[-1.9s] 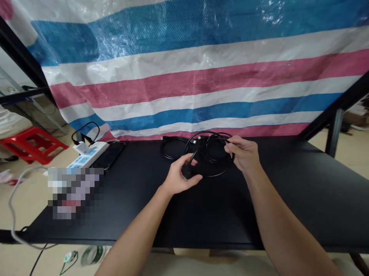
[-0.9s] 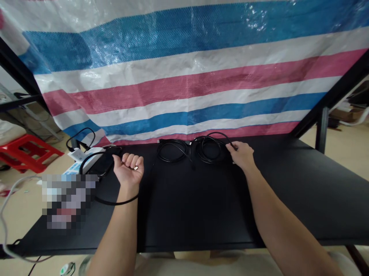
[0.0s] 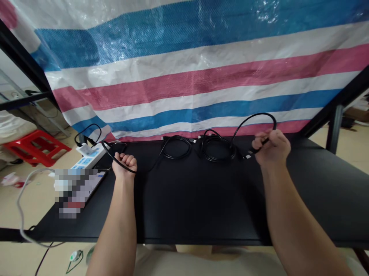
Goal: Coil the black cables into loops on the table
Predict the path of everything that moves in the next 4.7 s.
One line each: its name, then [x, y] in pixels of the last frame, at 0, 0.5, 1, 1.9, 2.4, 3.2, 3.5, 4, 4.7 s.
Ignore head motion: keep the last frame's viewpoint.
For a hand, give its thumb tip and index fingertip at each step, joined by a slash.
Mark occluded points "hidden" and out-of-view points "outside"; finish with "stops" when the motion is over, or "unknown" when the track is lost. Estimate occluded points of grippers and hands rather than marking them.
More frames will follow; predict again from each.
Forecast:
black cable: [184, 150] [179, 149] [192, 146] [201, 143] [189, 145] [190, 156] [184, 158] [177, 151] [174, 148]
left hand: [117, 153]/[119, 159] [118, 150]/[121, 157] [137, 140]/[141, 146] [173, 150]/[170, 161] [157, 147]/[162, 160] [174, 147]/[170, 154] [169, 146]/[168, 152] [168, 152]/[161, 147] [176, 161]/[175, 153]
right hand: [268, 128]/[269, 136] [217, 144]/[229, 140] [225, 135]/[229, 139] [229, 132]/[223, 144] [196, 150]/[210, 154] [195, 150]/[202, 158] [190, 155]/[195, 160] [188, 146]/[189, 154] [182, 145]/[186, 141]

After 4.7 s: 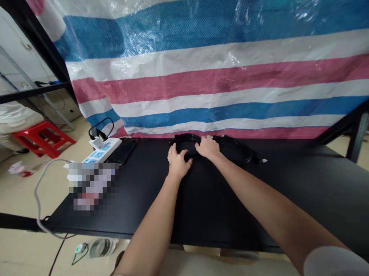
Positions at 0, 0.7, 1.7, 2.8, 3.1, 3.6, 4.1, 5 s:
black cable: [187, 146] [187, 145] [192, 144] [190, 144] [190, 143] [190, 145] [194, 145] [194, 145]
left hand: [190, 160]/[188, 152] [191, 161]/[193, 154] [190, 155]/[198, 149] [192, 152]/[193, 151] [192, 155]/[196, 152] [192, 159]/[197, 153] [190, 155]/[182, 144] [188, 157]/[189, 152]
right hand: [195, 143]/[199, 140] [195, 148]/[195, 146] [227, 148]/[223, 146] [201, 156]/[201, 145] [201, 159]/[197, 149] [201, 156]/[198, 149] [223, 142]/[219, 141] [201, 165]/[200, 154]

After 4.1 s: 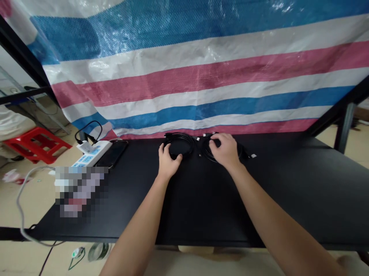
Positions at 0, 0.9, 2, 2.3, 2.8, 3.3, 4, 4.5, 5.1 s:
black cable: [221, 147] [221, 147] [221, 147] [222, 147] [221, 147] [234, 136] [215, 144] [191, 154] [190, 147]
left hand: [179, 155]/[170, 144] [178, 157]/[178, 152] [180, 157]/[177, 149] [179, 154]/[174, 147] [162, 149]/[159, 148] [175, 149]/[169, 142] [180, 146]/[177, 155] [156, 140]/[159, 155] [116, 154]/[122, 155]
right hand: [210, 140]/[206, 140] [190, 165]/[189, 154] [199, 156]/[198, 147] [213, 147]/[213, 143] [235, 148]/[238, 149] [254, 129]/[259, 136] [261, 127]/[250, 133] [232, 148]/[232, 148] unknown

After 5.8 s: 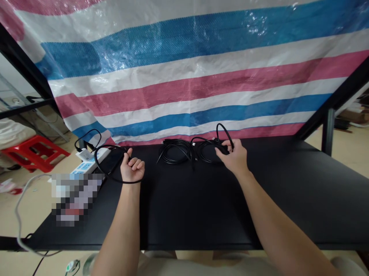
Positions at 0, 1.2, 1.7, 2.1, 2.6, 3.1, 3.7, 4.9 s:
black cable: [182, 152] [204, 147] [190, 146] [204, 145] [190, 158] [180, 159] [173, 148] [174, 152]
left hand: [125, 153]/[130, 151] [165, 159]/[165, 161] [168, 149]/[166, 155] [172, 156]/[171, 161] [183, 155]/[184, 165] [163, 148]/[165, 157] [162, 153]/[158, 146] [172, 161]/[171, 154]
right hand: [213, 149]/[225, 145] [234, 135]/[226, 146] [180, 182]/[198, 162] [213, 142]/[222, 152] [203, 149]/[210, 164] [187, 155]/[191, 163] [183, 148]/[183, 150] [180, 156]/[181, 150]

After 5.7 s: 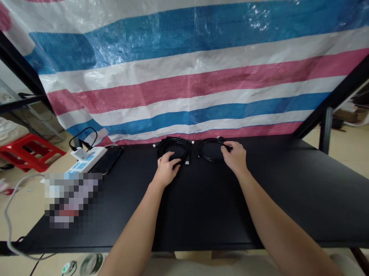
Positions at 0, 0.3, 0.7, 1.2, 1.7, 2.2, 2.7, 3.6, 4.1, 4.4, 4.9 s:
black cable: [213, 150] [214, 150] [214, 149] [216, 151] [223, 145] [208, 149] [200, 160] [193, 147] [195, 148] [191, 144] [200, 146]
left hand: [176, 164]/[180, 159] [175, 163]/[183, 160] [176, 163]/[183, 159] [159, 153]/[162, 147] [165, 152]/[160, 145] [184, 160]/[187, 160] [143, 144]/[153, 158] [105, 154]/[118, 166] [129, 144]/[138, 157] [133, 146]/[140, 154] [166, 146]/[171, 158]
right hand: [221, 146]/[220, 144] [224, 148]/[222, 146] [229, 150]/[230, 146] [230, 153]/[232, 155] [239, 135]/[238, 140] [219, 150]/[215, 150] [224, 155]/[225, 152] [268, 141]/[268, 144] [216, 150]/[233, 141] [236, 132]/[235, 145] [205, 155]/[220, 151]

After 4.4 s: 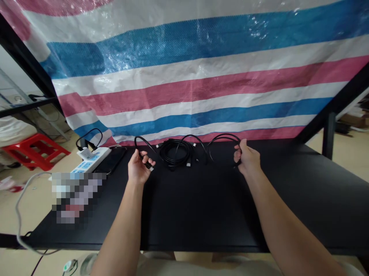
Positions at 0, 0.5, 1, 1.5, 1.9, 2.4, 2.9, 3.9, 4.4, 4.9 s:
black cable: hidden hidden hidden hidden hidden hidden hidden hidden [201, 155] [213, 154]
black cable: [175, 153] [175, 153] [175, 153] hidden hidden hidden hidden hidden [200, 155] [212, 154]
black cable: [193, 146] [202, 148] [206, 152] [191, 160] [188, 161] [183, 157] [174, 151] [174, 153] [201, 154] [213, 154]
black cable: hidden hidden hidden hidden hidden hidden hidden hidden [201, 157] [213, 156]
left hand: [137, 146]/[143, 154] [168, 147]/[173, 160] [175, 153]/[175, 161] [175, 153]/[173, 150] [181, 155]/[173, 158] [171, 157]/[166, 149] [172, 164]/[166, 151] [158, 159]/[155, 154] [159, 159]/[157, 156] [160, 160]/[159, 156]
right hand: [237, 136]/[236, 148] [206, 157]/[221, 153] [239, 145]/[228, 157] [197, 153]/[205, 161] [196, 159]/[201, 164] [195, 153]/[197, 158] [182, 146]/[184, 150] [177, 168]/[179, 161] [209, 170]/[212, 165] [217, 154]/[218, 155]

